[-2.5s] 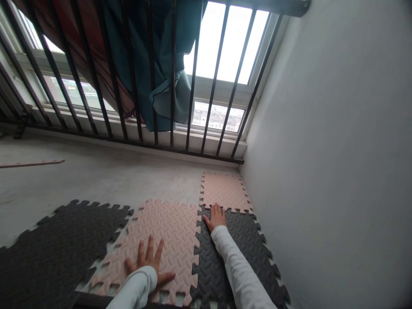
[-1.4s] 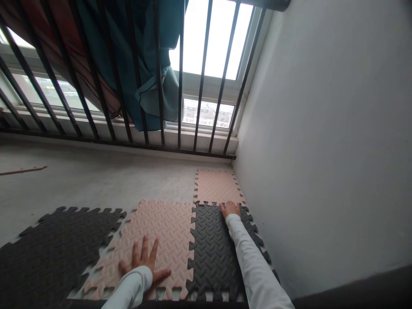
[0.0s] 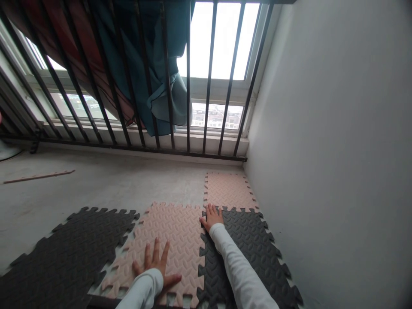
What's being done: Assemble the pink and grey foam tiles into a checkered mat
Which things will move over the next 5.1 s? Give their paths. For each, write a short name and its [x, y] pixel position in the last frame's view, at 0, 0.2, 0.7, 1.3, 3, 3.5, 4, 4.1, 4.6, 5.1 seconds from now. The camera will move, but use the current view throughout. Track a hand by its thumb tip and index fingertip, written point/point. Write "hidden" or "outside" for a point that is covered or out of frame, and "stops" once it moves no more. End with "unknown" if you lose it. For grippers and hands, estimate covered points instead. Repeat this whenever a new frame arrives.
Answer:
grey foam tile: [71, 255] [71, 255] [71, 255] [52, 270] [183, 187] stops
left hand: [175, 273]/[166, 244] [176, 274]/[166, 244] [175, 275]/[167, 243] outside/[95, 286] [202, 201]/[202, 201] [204, 204]/[204, 205] [207, 206]/[205, 205] [209, 207]/[204, 202] [205, 210]/[205, 205] [199, 213]/[197, 205]
right hand: [201, 214]/[206, 204] [205, 211]/[213, 204] [224, 215]/[230, 208] [255, 274]/[253, 255] unknown

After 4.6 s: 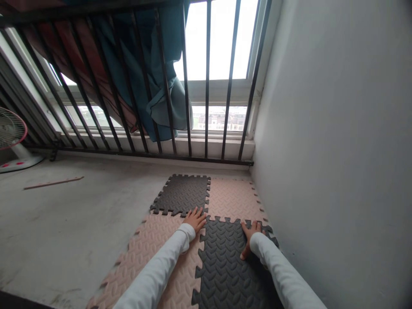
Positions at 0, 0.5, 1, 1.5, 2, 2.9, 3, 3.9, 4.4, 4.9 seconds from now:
left hand: [206, 220]/[207, 213] [199, 223]/[198, 213] [187, 212]/[185, 209] [187, 216]/[185, 212] [174, 216]/[168, 208] [166, 233]/[162, 213] [167, 233]/[162, 213] [166, 235]/[162, 214] [167, 235]/[162, 214] [167, 232]/[163, 212]
right hand: [244, 263]/[243, 220] [244, 262]/[243, 220] [244, 261]/[243, 220] [244, 262]/[243, 220] [244, 260]/[243, 220] [204, 210]/[211, 197] [198, 201]/[206, 190] [199, 188]/[208, 181] [199, 183]/[205, 179] [209, 243]/[213, 225]

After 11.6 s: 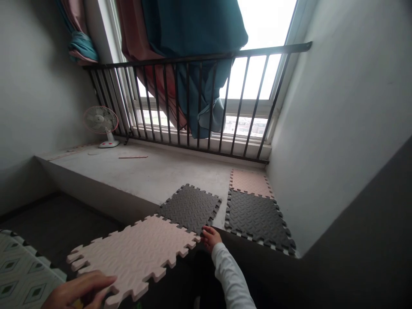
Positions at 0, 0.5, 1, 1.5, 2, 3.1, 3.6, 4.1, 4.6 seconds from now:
pink foam tile: hidden hidden [146, 199] [189, 210] stops
right hand: [201, 229]/[202, 225] [205, 231]/[205, 226] [209, 237]/[209, 230] [213, 240]/[213, 236] [211, 240]/[211, 234] [210, 239]/[210, 234] [211, 239]/[210, 235] [207, 239]/[208, 231] [206, 242]/[207, 234]

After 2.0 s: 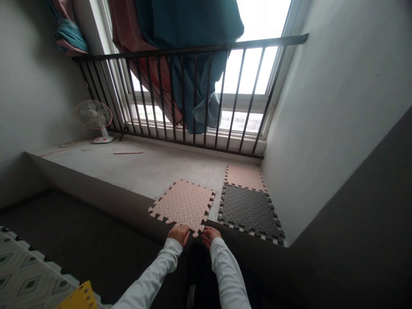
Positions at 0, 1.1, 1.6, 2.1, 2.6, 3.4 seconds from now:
left hand: [188, 231]/[188, 231] [188, 231]/[189, 218] stops

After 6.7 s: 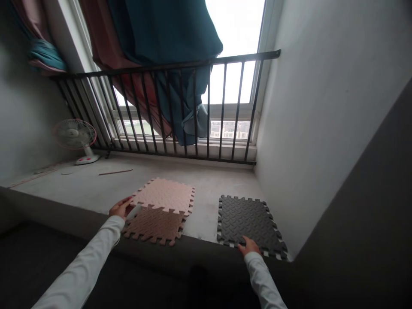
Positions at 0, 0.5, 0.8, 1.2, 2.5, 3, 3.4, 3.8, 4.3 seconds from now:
pink foam tile: [165, 195] [156, 216] [156, 217] [156, 218] [159, 217] stops
left hand: [131, 201]/[131, 197] [162, 233]/[163, 231] [169, 233]/[167, 231] [165, 238]/[165, 238] [165, 241]/[164, 238] [165, 240]/[165, 237] [165, 240]/[164, 238] [164, 240]/[164, 238] [163, 301]/[169, 291]
right hand: [240, 245]/[242, 236] [221, 250]/[219, 241] [213, 270]/[212, 258] [212, 269]/[213, 261] [211, 270]/[212, 262] [212, 270]/[212, 262] [211, 270]/[212, 262] [218, 258]/[218, 249] [229, 256]/[229, 246]

